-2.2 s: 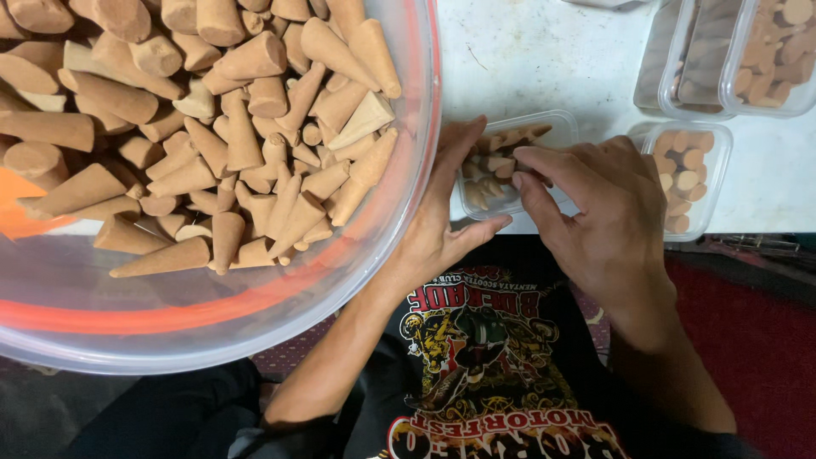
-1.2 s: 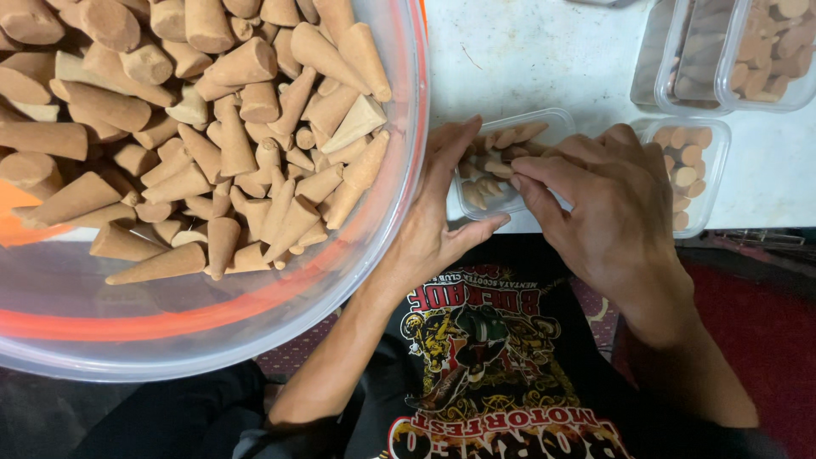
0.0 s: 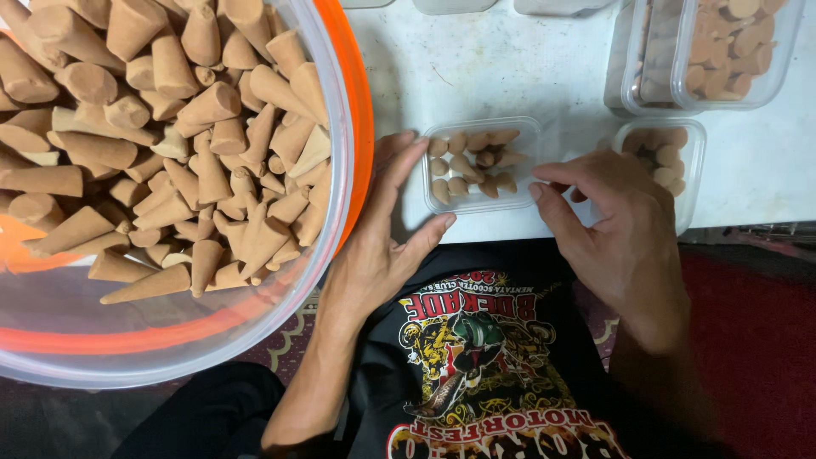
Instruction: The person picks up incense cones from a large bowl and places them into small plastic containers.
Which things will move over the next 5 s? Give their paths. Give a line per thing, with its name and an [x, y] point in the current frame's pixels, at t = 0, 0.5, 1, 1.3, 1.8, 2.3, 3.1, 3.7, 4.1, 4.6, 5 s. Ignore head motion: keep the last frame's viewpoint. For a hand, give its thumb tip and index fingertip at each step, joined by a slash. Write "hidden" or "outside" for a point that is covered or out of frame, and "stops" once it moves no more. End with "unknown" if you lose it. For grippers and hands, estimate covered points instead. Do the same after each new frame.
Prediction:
small clear plastic container, partly filled with cones: [482, 164] [482, 162] [485, 168] [485, 169] [504, 164] stops
brown incense cone: hidden hidden hidden hidden hidden hidden hidden hidden hidden [483, 280] [569, 208]
left hand: [448, 218]/[423, 144] [431, 186]/[416, 148] [442, 203]/[421, 150] [435, 198]/[422, 157] [461, 179]/[453, 145] [454, 215]/[442, 166] outside/[405, 405] outside outside [377, 336]/[417, 342] [526, 246]/[565, 241]
right hand: [537, 187]/[536, 175] [543, 193]/[545, 181] [553, 186]/[550, 177] [543, 199]/[544, 189] [572, 191]/[573, 177] [579, 170]/[580, 156] [315, 225]/[330, 221] [235, 194]/[247, 203] [167, 205]/[209, 206] [529, 261]/[507, 205] [586, 234]/[601, 151]

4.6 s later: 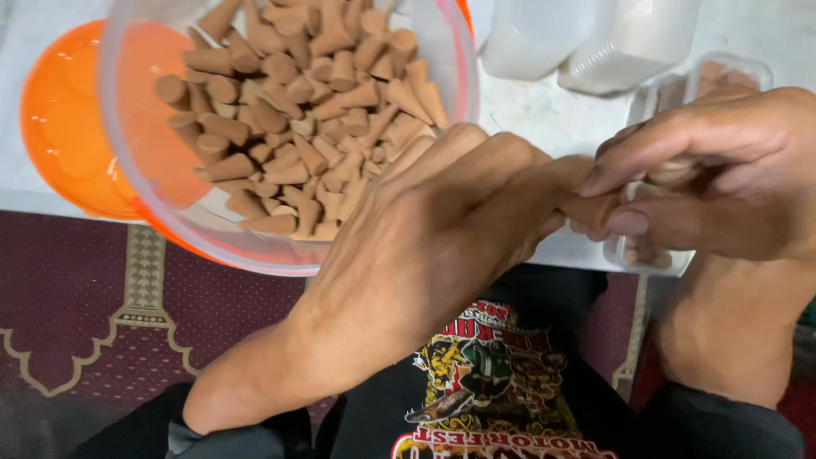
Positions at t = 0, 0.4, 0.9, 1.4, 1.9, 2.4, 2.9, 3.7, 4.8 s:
brown incense cone: [587, 208] [629, 193] [541, 182] [522, 179] [526, 181] [527, 178] hidden hidden hidden
left hand: [534, 213]/[582, 195] [614, 194]/[637, 197] [506, 183]/[514, 151] [499, 199]/[502, 165] [497, 203]/[503, 166] [498, 202]/[503, 164] [522, 238]/[521, 186] [535, 265]/[558, 213] [679, 144]/[703, 121]
right hand: [599, 224]/[591, 179] [630, 229]/[645, 168] [544, 187]/[550, 179] [530, 180]/[532, 176] [529, 185]/[529, 181] [533, 188]/[530, 178] [536, 194]/[533, 185] [548, 171]/[538, 159] [722, 157]/[718, 125]

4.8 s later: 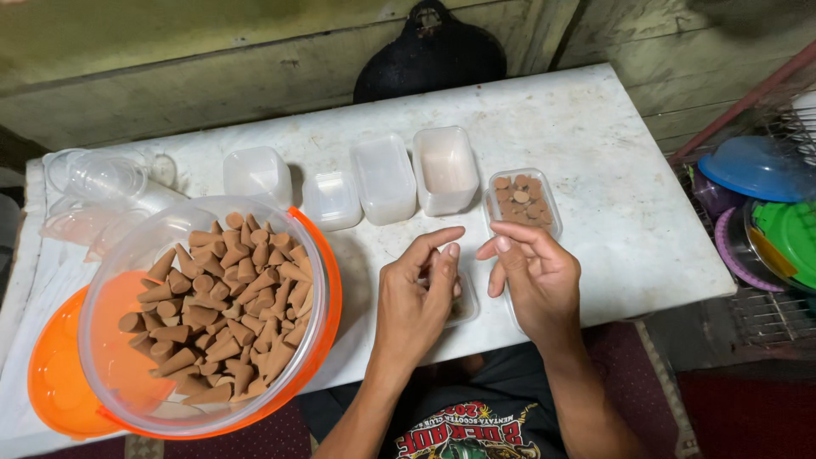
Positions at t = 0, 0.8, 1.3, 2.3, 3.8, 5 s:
brown incense cone: hidden hidden hidden hidden [367, 295] [407, 292]
left hand: [450, 249]/[463, 230] [467, 261]/[441, 204] [337, 393]/[345, 285] [204, 329]/[207, 346] [342, 303]/[329, 310] [401, 318]/[391, 288]
right hand: [504, 242]/[494, 223] [466, 261]/[445, 216] [432, 234]/[398, 230] [299, 295]/[310, 300] [390, 280]/[386, 276] [412, 291]/[411, 290]

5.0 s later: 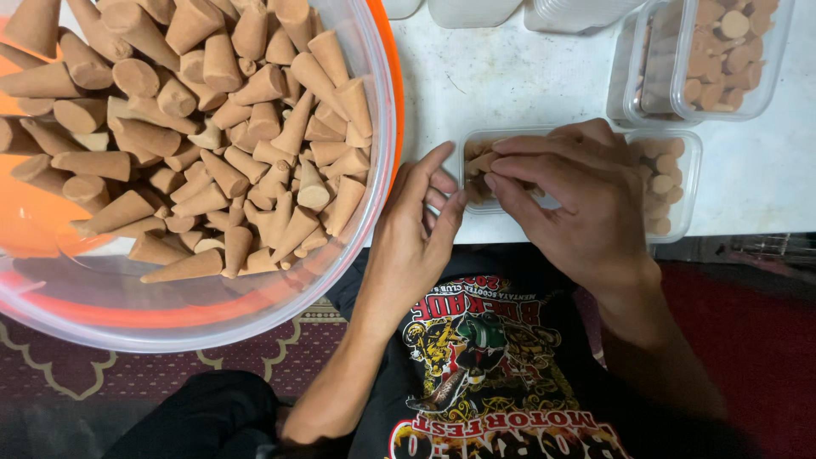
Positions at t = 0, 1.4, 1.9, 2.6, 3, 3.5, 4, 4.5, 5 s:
brown incense cone: hidden hidden hidden hidden hidden hidden hidden [312, 198] [562, 177]
left hand: [460, 197]/[452, 148] [461, 197]/[450, 145] [461, 191]/[473, 163] [497, 289]/[504, 224] [51, 343]/outside outside [10, 190]/outside [120, 275]/[145, 226] [529, 310]/[549, 252]
right hand: [491, 163]/[491, 163] [548, 155]/[508, 139] [536, 164]/[492, 157] [535, 164]/[509, 149] [394, 177]/[377, 177] [244, 194]/[281, 193] [261, 207]/[258, 213] [355, 244]/[327, 235] [579, 181]/[584, 157]

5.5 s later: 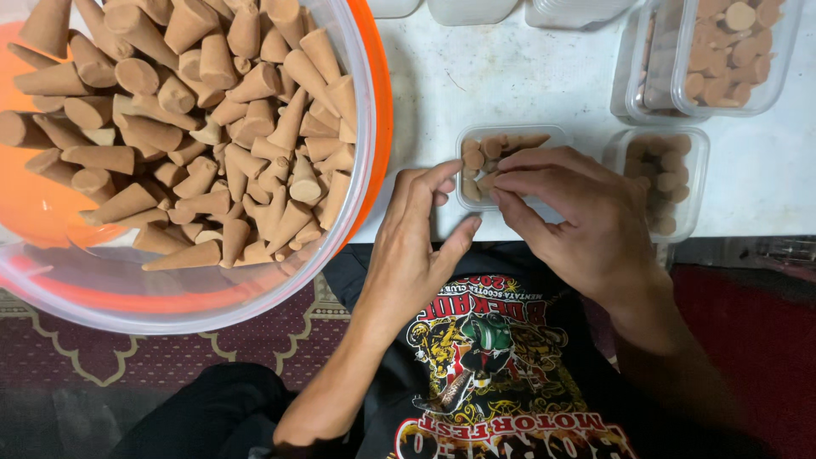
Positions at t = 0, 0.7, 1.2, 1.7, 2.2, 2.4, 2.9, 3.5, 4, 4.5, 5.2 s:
brown incense cone: [490, 182] [485, 164] [489, 170] [484, 176] [483, 176] [484, 177] [485, 180] [485, 180] [485, 180] [485, 180] hidden
left hand: [474, 219]/[457, 164] [466, 210]/[448, 155] [473, 213]/[457, 156] [474, 215]/[458, 157] [470, 216]/[454, 156] [471, 218]/[453, 159] [480, 219]/[470, 158] [487, 221]/[483, 150] [482, 216]/[485, 150] [485, 217]/[486, 149] [469, 342]/[490, 218]
right hand: [495, 186]/[493, 176] [518, 165]/[516, 160] [531, 180]/[492, 167] [521, 181]/[480, 174] [522, 178]/[482, 170] [522, 179]/[483, 171] [538, 172]/[499, 144] [540, 168]/[489, 152] [520, 166]/[514, 152] [527, 157]/[519, 141] [529, 138]/[522, 135]

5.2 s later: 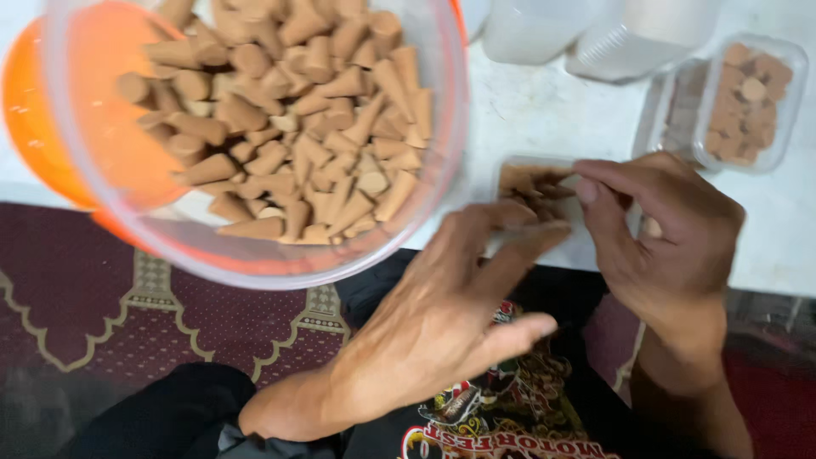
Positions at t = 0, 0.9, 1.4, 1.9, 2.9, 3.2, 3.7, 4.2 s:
brown incense cone: hidden hidden hidden hidden [418, 195] [645, 227] [580, 189] [556, 184]
left hand: [550, 328]/[559, 233] [151, 203]/[194, 156] outside [183, 178]/[184, 131] [377, 238]/[376, 206] [622, 263]/[571, 245] [526, 200]/[527, 160] [543, 193]/[531, 140]
right hand: [583, 174]/[578, 171] [275, 171]/[233, 153] [275, 219]/[242, 188] [354, 140]/[338, 140] [438, 215]/[455, 175] [647, 234]/[705, 215] [581, 197]/[600, 190] [558, 192]/[563, 187]

